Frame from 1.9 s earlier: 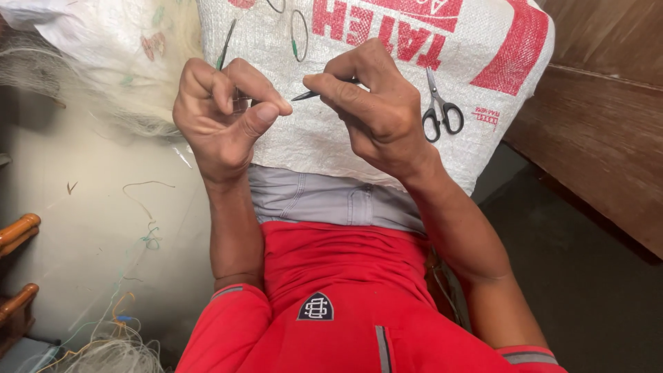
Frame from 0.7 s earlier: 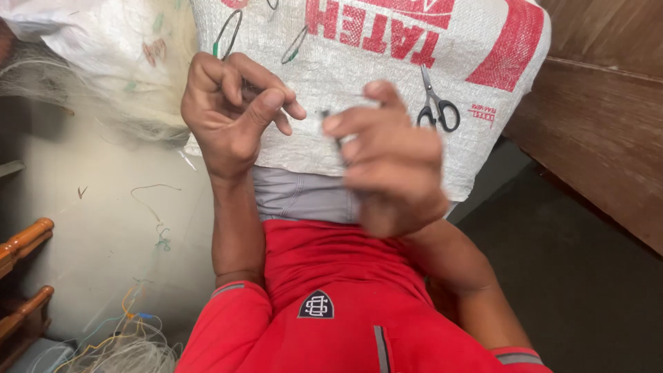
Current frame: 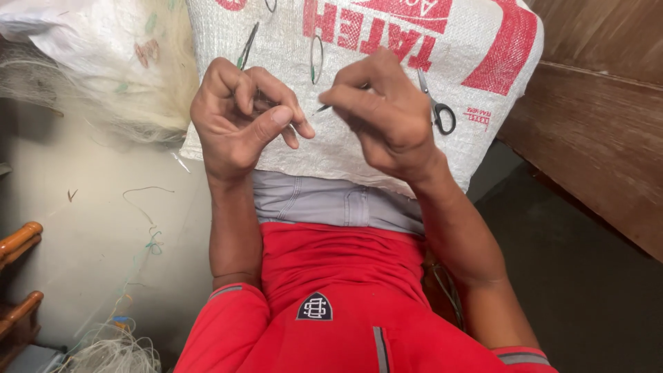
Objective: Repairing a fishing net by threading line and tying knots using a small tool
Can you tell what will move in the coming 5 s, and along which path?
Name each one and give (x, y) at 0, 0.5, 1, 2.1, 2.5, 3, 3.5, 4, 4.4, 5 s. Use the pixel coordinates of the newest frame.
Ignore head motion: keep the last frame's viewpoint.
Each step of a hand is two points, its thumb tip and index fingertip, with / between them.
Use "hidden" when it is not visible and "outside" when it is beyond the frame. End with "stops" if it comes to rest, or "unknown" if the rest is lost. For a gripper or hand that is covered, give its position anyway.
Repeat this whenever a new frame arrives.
black netting needle: (347, 95) (334, 107) (334, 106) (333, 106) (335, 101) (327, 110) (329, 98) (324, 93) (321, 96) (315, 95)
clear fishing net with rings: (258, 99) (257, 102) (255, 102) (276, 99) (275, 100) (276, 98) (275, 94) (268, 91) (262, 88) (261, 84)
left hand: (287, 117)/(239, 105) (285, 120)/(239, 106) (283, 122)/(237, 108) (299, 115)/(257, 106) (300, 110)/(258, 107) (299, 108)/(260, 107) (297, 105)/(259, 101) (288, 98)/(253, 99) (282, 94)/(248, 95) (282, 89)/(245, 90)
right hand: (336, 102)/(322, 98) (319, 117)/(317, 109) (319, 112)/(316, 105) (334, 103)/(326, 75) (340, 94)/(329, 87) (330, 105)/(319, 96) (330, 84)/(319, 67) (327, 75)/(312, 50) (328, 81)/(311, 66) (325, 94)/(310, 53)

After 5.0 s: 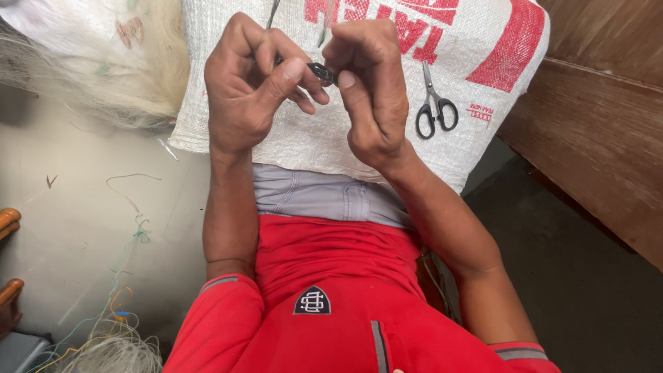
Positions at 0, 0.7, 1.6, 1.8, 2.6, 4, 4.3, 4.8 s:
black netting needle: (336, 77) (342, 81) (374, 99) (383, 96) (392, 125) (364, 137) stops
clear fishing net with rings: (279, 61) (287, 63) (293, 62) (289, 62) (300, 75) (281, 65) (278, 67) (269, 63)
left hand: (301, 68)/(261, 67) (307, 69)/(273, 66) (296, 72)/(267, 65) (293, 73)/(265, 67) (299, 84)/(266, 77) (301, 78)/(262, 72) (304, 83)/(259, 71) (287, 71)/(251, 66)
right hand: (344, 77)/(337, 29) (319, 83)/(317, 49) (356, 98)/(360, 88) (356, 99)/(354, 93) (365, 126)/(358, 121) (338, 138)/(330, 132) stops

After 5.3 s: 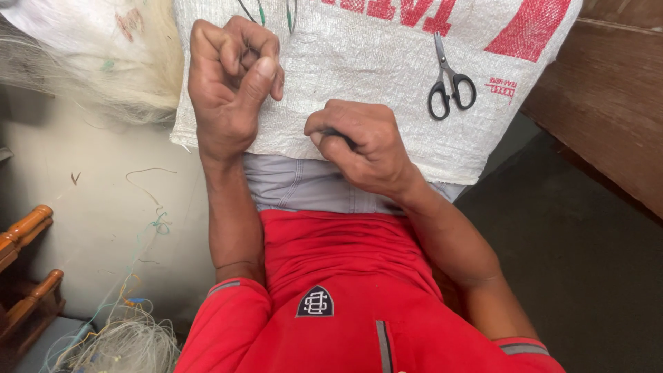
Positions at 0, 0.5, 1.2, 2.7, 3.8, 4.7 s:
black netting needle: (340, 137) (341, 141) (353, 152) (403, 74) stops
black-handled scissors: (448, 78) (448, 78) (448, 78) (448, 79) (356, 136) (355, 108)
clear fishing net with rings: (250, 56) (253, 56) (275, 57) (253, 40) (296, 75) (311, 82)
left hand: (271, 64)/(229, 66) (278, 62)/(235, 65) (305, 65)/(253, 53) (267, 58)/(237, 47) (312, 101)/(281, 85) (315, 103)/(292, 86)
right hand: (321, 139)/(308, 139) (324, 139)/(311, 136) (331, 140)/(319, 136) (446, 98)/(455, 75) (345, 163)/(357, 111) (340, 143)/(357, 88)

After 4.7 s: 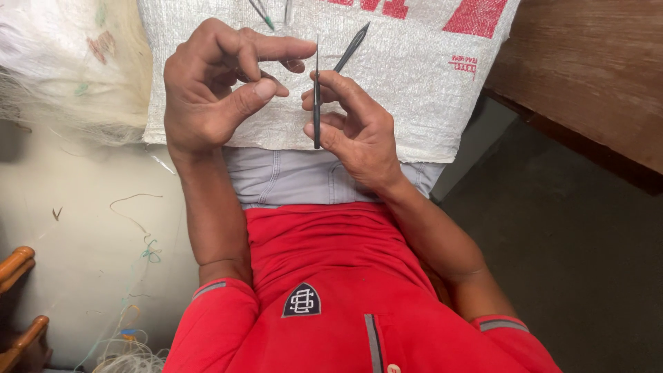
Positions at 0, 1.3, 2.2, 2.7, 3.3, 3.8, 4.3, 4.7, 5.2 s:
black netting needle: (350, 50) (350, 50) (350, 50) (350, 50) (353, 28) (380, 46) (365, 55) (420, 77) (423, 111)
black-handled scissors: (316, 95) (323, 100) (423, 62) (406, 60) stops
clear fishing net with rings: (264, 70) (269, 72) (190, 11) (204, 17) (200, 25) (220, 19) (229, 20) (256, 4) outside
left hand: (272, 92)/(244, 77) (271, 93)/(243, 75) (186, 23)/outside (223, 24)/(186, 30) (229, 36)/(184, 33) (255, 33)/(204, 28) (243, 36)/(202, 11) (231, 16)/(192, 4) outside
right hand: (308, 132)/(316, 76) (306, 133)/(312, 78) (416, 78)/(432, 56) (373, 64)/(382, 54) (362, 28)/(365, 3) (374, 54)/(373, 32) (313, 33)/(295, 20) (344, 50)/(340, 11) (341, 81)/(343, 57)

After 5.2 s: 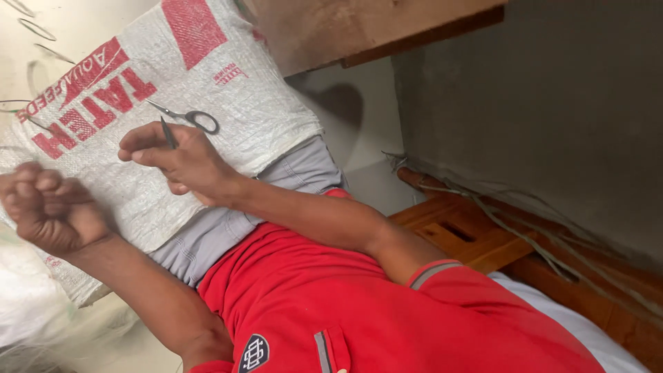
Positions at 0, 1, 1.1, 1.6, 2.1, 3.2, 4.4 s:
black netting needle: (170, 137) hidden hidden hidden hidden hidden (79, 89)
clear fishing net with rings: (31, 166) outside (7, 149) (14, 138) outside (25, 128) (17, 140)
left hand: (22, 185)/(12, 185) (14, 171)/outside (25, 169)/(7, 187) (47, 157)/(21, 177) (19, 102)/(2, 123) (46, 131)/(42, 151) (28, 137)/(29, 157)
right hand: (139, 159)/(129, 144) (339, 129)/(337, 131) (337, 114)/(334, 116) (322, 70)/(321, 71) (339, 72)/(338, 71) (187, 95)/(186, 84) (92, 102)/(94, 93)

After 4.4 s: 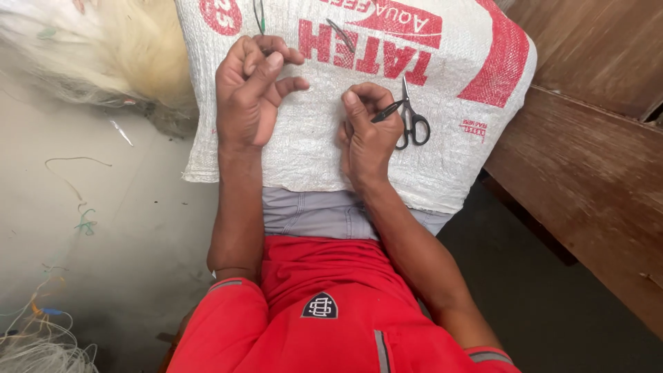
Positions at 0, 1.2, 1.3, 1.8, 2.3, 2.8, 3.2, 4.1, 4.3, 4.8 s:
black netting needle: (379, 116) (372, 107) (374, 105) (374, 100) (428, 88) (268, 195) (329, 121) (374, 114) (385, 112) (378, 109)
clear fishing net with rings: (265, 53) (275, 71) (273, 68) (272, 76) (287, 94) (266, 99) (278, 113) stops
left hand: (276, 63)/(252, 73) (285, 83)/(257, 81) (284, 82)/(254, 80) (288, 90)/(251, 86) (304, 112)/(260, 106) (295, 134)/(264, 118) (290, 127)/(255, 120) (305, 128)/(259, 115) (309, 124)/(257, 113) (308, 118)/(258, 110)
right hand: (349, 96)/(357, 90) (336, 91)/(344, 84) (337, 90)/(345, 85) (336, 88)/(344, 80) (420, 98)/(417, 69) (294, 166)/(272, 157) (332, 130)/(321, 118) unknown

